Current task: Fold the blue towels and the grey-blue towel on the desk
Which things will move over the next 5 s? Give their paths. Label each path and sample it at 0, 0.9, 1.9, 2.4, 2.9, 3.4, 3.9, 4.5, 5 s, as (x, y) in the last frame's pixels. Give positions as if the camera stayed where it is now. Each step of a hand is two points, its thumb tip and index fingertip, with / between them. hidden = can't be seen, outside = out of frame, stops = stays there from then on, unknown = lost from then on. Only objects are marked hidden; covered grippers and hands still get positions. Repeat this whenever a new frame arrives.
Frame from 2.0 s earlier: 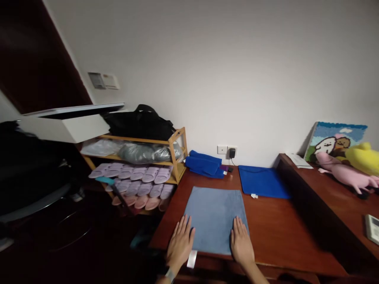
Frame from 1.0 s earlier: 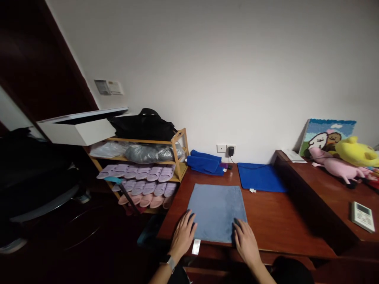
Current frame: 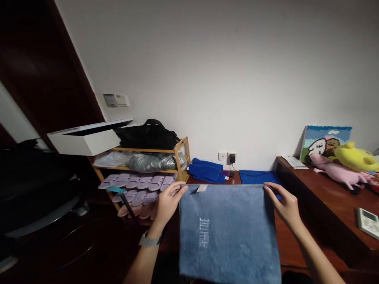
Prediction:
grey-blue towel: (228, 233) (222, 227) (219, 221) stops
left hand: (185, 187)/(184, 184) (210, 206)/(209, 199) (202, 200)/(202, 193) (229, 207)/(228, 200) (208, 212)/(207, 203) (213, 225)/(212, 215) (220, 227)/(218, 215) (197, 233)/(196, 221) (193, 233)/(193, 221)
right hand: (267, 191)/(265, 186) (237, 205)/(238, 198) (234, 204)/(237, 197) (235, 203)/(237, 196) (236, 216)/(237, 207) (237, 222)/(239, 213) (237, 230)/(238, 219) (236, 230)/(237, 219) (255, 205)/(253, 199)

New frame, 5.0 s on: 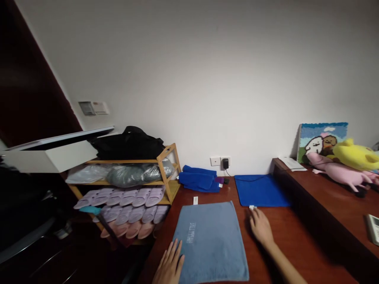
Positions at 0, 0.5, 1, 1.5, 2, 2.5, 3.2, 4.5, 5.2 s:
grey-blue towel: (210, 238) (210, 238) (210, 238) (201, 250) outside (291, 247) (273, 220) (280, 221) (303, 261)
blue towel: (261, 190) (264, 197) (273, 226) (278, 250) stops
left hand: (181, 258)/(182, 241) (182, 258)/(182, 240) (177, 265)/(178, 246) outside (149, 257)/(152, 247) (233, 189)/(230, 187) (247, 224)/(246, 218) (249, 232)/(255, 231) (243, 193)/(241, 190)
right hand: (251, 217)/(250, 209) (256, 218)/(257, 208) (262, 256)/(262, 239) outside (294, 259)/(286, 256) (325, 195)/(317, 186) (305, 236)/(303, 229) (325, 238)/(319, 234) (336, 198)/(330, 194)

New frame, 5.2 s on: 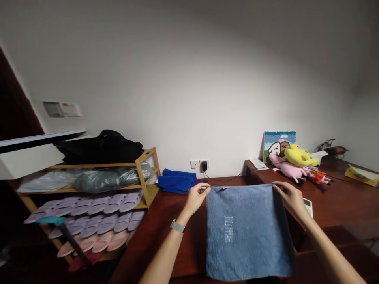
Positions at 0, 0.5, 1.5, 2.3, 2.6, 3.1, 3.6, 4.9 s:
grey-blue towel: (248, 231) (240, 179) (238, 208) (236, 202) (233, 191) stops
blue towel: (220, 216) (220, 216) (220, 216) (244, 218) (241, 206) (241, 207) (241, 207) hidden
blue towel: (176, 181) (176, 181) (176, 181) (176, 181) (176, 181) (176, 181) (175, 183) (178, 225)
left hand: (210, 187)/(210, 186) (215, 174)/(215, 174) (214, 236)/(219, 236) (156, 233)/(156, 225) (155, 233)/(155, 226) (155, 234)/(156, 226) (154, 239)/(157, 228) (171, 202)/(172, 192)
right hand: (274, 186)/(273, 184) (269, 172)/(265, 169) (270, 230)/(267, 230) (227, 214)/(228, 205) (225, 200)/(225, 194) (220, 193)/(219, 189) (186, 198)/(183, 193) (190, 156)/(183, 132)

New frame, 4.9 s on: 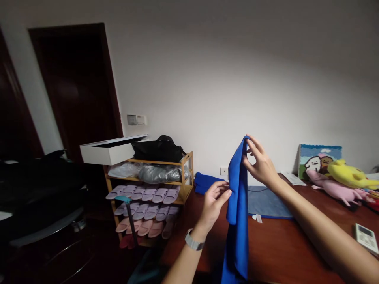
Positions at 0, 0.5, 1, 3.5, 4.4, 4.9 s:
blue towel: (237, 209) (251, 217) (239, 242) (243, 247) (233, 234) (234, 243)
left hand: (232, 190)/(229, 183) (245, 206)/(241, 201) (243, 203)/(244, 193) (177, 198)/(176, 201) (172, 250)/(173, 253) (166, 260)/(170, 255)
right hand: (245, 156)/(244, 136) (252, 157)/(250, 142) (238, 220)/(237, 214) (321, 227)/(324, 229) (301, 270)/(299, 270) (309, 282)/(307, 280)

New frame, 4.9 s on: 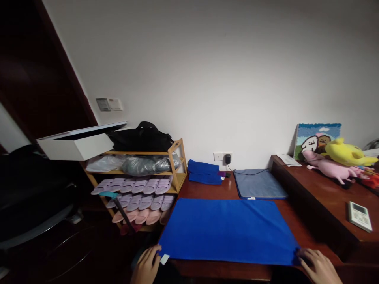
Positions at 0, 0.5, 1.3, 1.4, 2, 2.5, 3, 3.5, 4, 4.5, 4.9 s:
left hand: (158, 254)/(162, 248) (174, 243)/(178, 228) (185, 208)/(183, 200) (186, 207)/(184, 200) (187, 207)/(185, 200) (186, 207)/(184, 200) (186, 207)/(185, 200) (185, 207)/(184, 200) (187, 206)/(184, 199) (185, 234)/(186, 222) (185, 232)/(186, 220)
right hand: (299, 258)/(298, 254) (264, 212)/(264, 205) (266, 213)/(268, 207) (259, 210)/(261, 204) (243, 209)/(245, 202) (268, 210)/(271, 204) (213, 209)/(215, 201) (260, 212)/(260, 206) (259, 208)/(259, 203) (190, 234)/(195, 221) (265, 235)/(269, 225)

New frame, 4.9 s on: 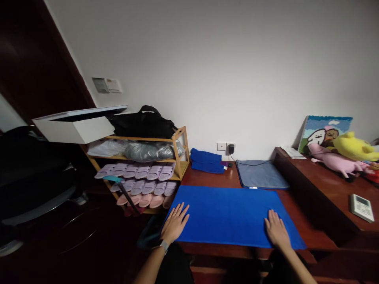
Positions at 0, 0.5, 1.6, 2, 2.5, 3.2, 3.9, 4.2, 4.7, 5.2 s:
blue towel: (230, 215) (230, 215) (232, 216) (217, 215) (194, 220) (192, 219) (219, 218) (236, 231) (236, 217) (261, 232)
right hand: (265, 221)/(269, 212) (284, 205)/(281, 201) (276, 193)/(273, 190) (253, 178)/(250, 176) (182, 185)/(177, 186) (182, 185)/(180, 185) (253, 178)/(253, 179) (275, 188)/(265, 190) (290, 197)/(279, 194) (308, 203)/(296, 193)

